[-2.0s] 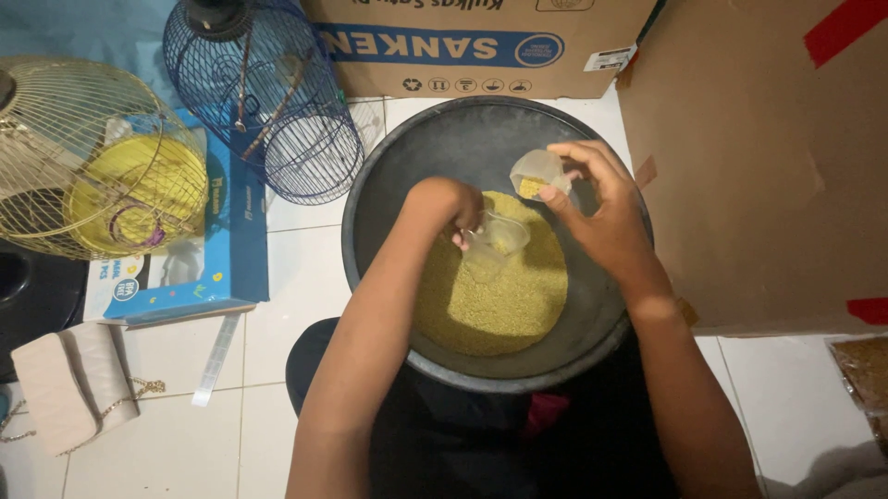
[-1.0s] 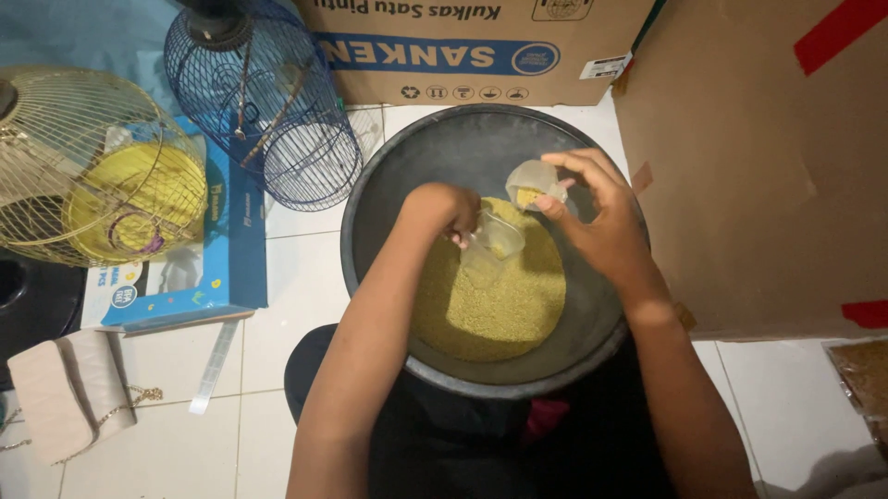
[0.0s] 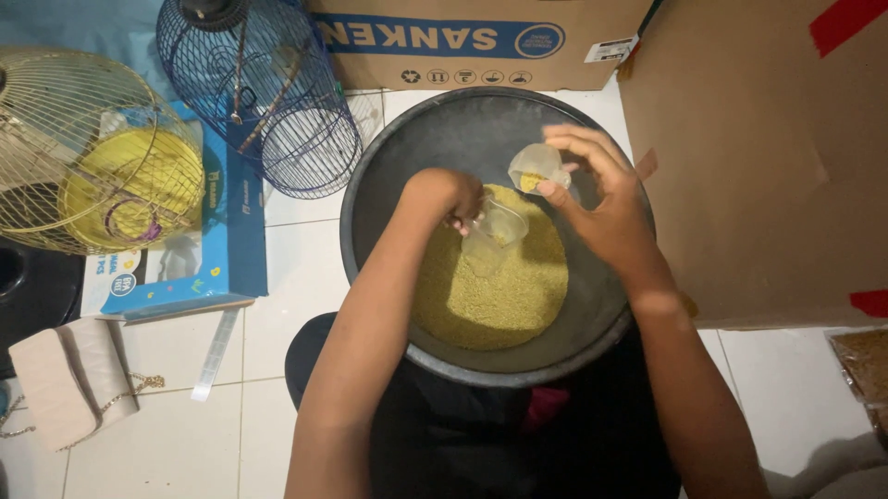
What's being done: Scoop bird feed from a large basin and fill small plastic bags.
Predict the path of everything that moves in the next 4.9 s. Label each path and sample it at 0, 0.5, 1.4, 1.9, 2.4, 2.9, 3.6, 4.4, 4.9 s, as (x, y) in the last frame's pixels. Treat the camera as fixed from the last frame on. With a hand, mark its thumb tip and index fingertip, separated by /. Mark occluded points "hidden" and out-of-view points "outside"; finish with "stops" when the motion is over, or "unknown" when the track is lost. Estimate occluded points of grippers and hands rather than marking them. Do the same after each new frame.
small frosted plastic feeder cup: (537, 169) (530, 176) (541, 163) (545, 160) stops
right hand: (535, 184)/(546, 141) (532, 185)/(525, 157) (546, 176)/(550, 130) (550, 170)/(549, 136) (549, 170)/(551, 135) (552, 171)/(553, 131) (549, 172)/(549, 139) (547, 173)/(552, 133) (552, 172)/(556, 134)

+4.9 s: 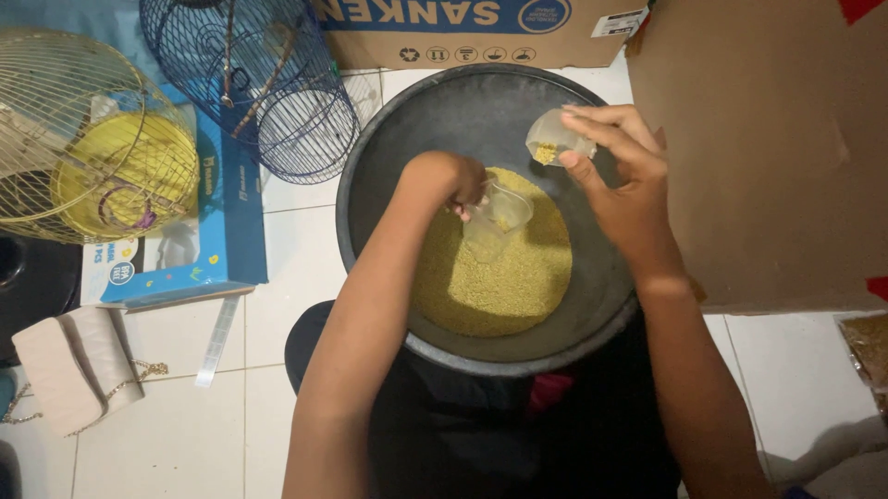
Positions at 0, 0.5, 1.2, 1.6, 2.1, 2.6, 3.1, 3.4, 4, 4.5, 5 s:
right hand: (557, 153)/(561, 112) (561, 151)/(572, 101) (562, 150)/(566, 112) (560, 151)/(566, 112) (559, 151)/(565, 112) (562, 151)/(577, 101) (559, 152)/(565, 122) (561, 153)/(580, 97) (569, 151)/(580, 103) (569, 149)/(586, 97) (570, 151)/(574, 116)

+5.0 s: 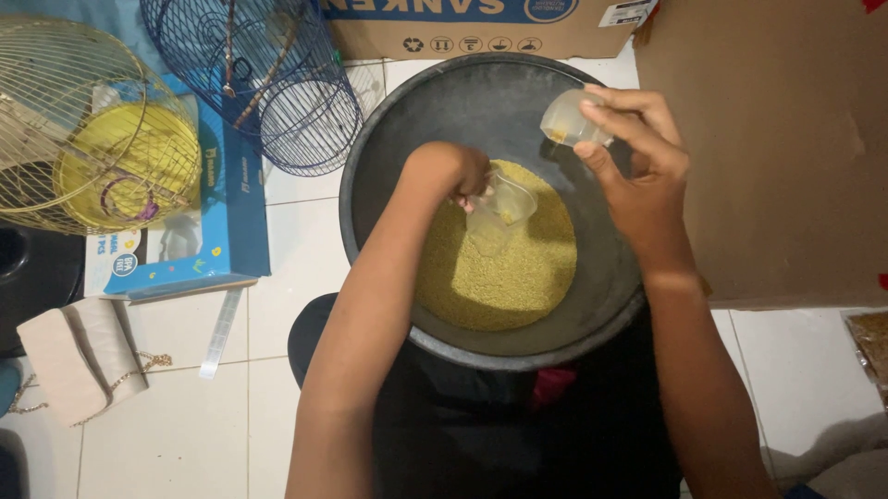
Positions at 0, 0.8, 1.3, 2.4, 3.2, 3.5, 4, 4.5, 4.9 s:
small frosted plastic feeder cup: (573, 119) (568, 124) (569, 124) (572, 123) (531, 158) (499, 262) (444, 246) (447, 254) (447, 256)
clear plastic feeder cup: (501, 211) (501, 211) (502, 211) (502, 212) (499, 218) (508, 195) stops
right hand: (578, 143)/(583, 107) (573, 148)/(590, 98) (573, 146)/(577, 112) (575, 148)/(580, 118) (528, 185)/(513, 161) (502, 264)/(475, 249) (446, 269)/(444, 254) (441, 272)/(454, 249) (442, 272)/(460, 254)

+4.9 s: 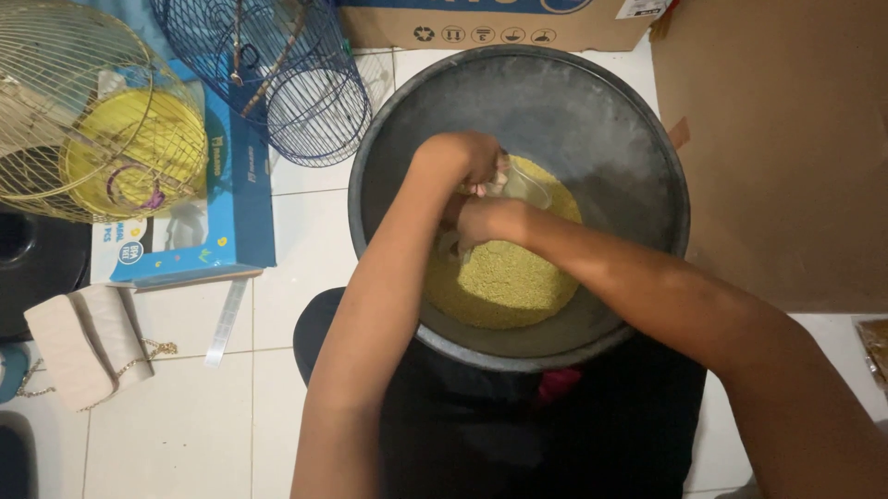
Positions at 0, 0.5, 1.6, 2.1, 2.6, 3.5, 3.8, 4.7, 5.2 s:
small frosted plastic feeder cup: (454, 247) (454, 249) (454, 255) (484, 241) (565, 134) (570, 134) (569, 136) (573, 131) (577, 128)
clear plastic feeder cup: (523, 187) (522, 190) (521, 190) (504, 168) (511, 209) stops
left hand: (489, 185)/(485, 188) (486, 189)/(480, 189) (489, 187)/(480, 192) (478, 184)/(476, 183) (480, 215)/(477, 205) (488, 225)/(475, 210) (491, 229)/(479, 213) (488, 206)/(484, 187) (486, 202)/(480, 194)
right hand: (448, 263)/(467, 245) (456, 263)/(473, 245) (446, 277)/(474, 235) (477, 263)/(468, 239) (573, 134)/(569, 97) (566, 153)/(569, 109) (562, 156)/(572, 110) (563, 151)/(570, 113) (574, 147)/(597, 90)

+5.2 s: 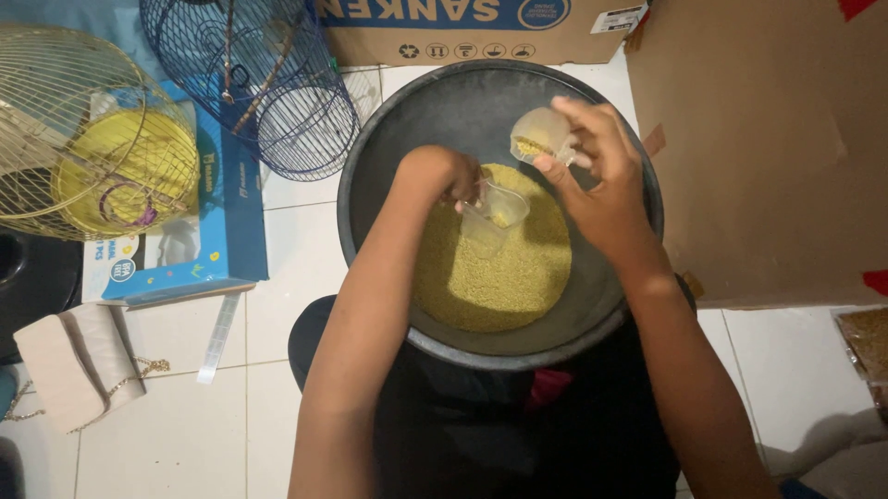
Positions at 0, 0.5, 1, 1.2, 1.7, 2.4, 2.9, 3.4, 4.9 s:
right hand: (539, 156)/(557, 102) (530, 160)/(533, 123) (530, 162)/(539, 120) (531, 157)/(536, 118) (534, 157)/(547, 116) (534, 157)/(549, 107) (543, 152)/(559, 106) stops

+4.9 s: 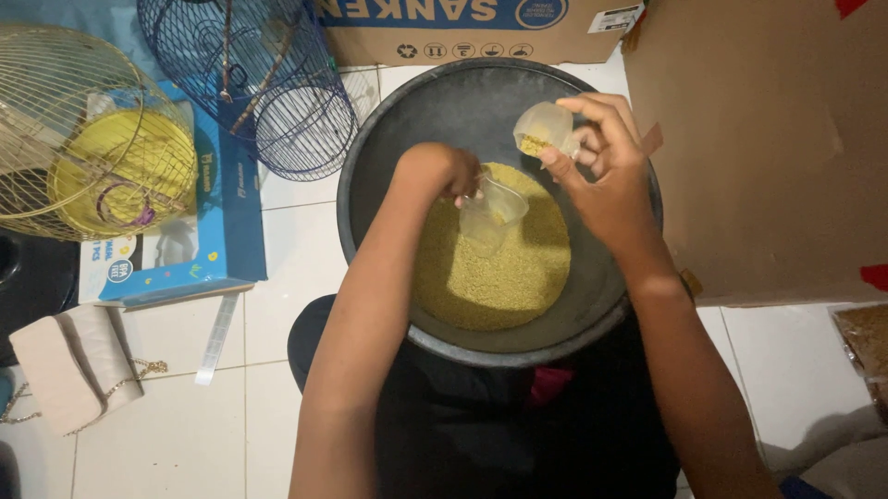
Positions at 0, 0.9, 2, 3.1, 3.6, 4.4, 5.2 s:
left hand: (464, 202)/(465, 199) (463, 193)/(474, 201) (454, 193)/(468, 202) (452, 196)/(467, 203) (459, 189)/(466, 206) (455, 197)/(467, 209) (472, 230)/(499, 191)

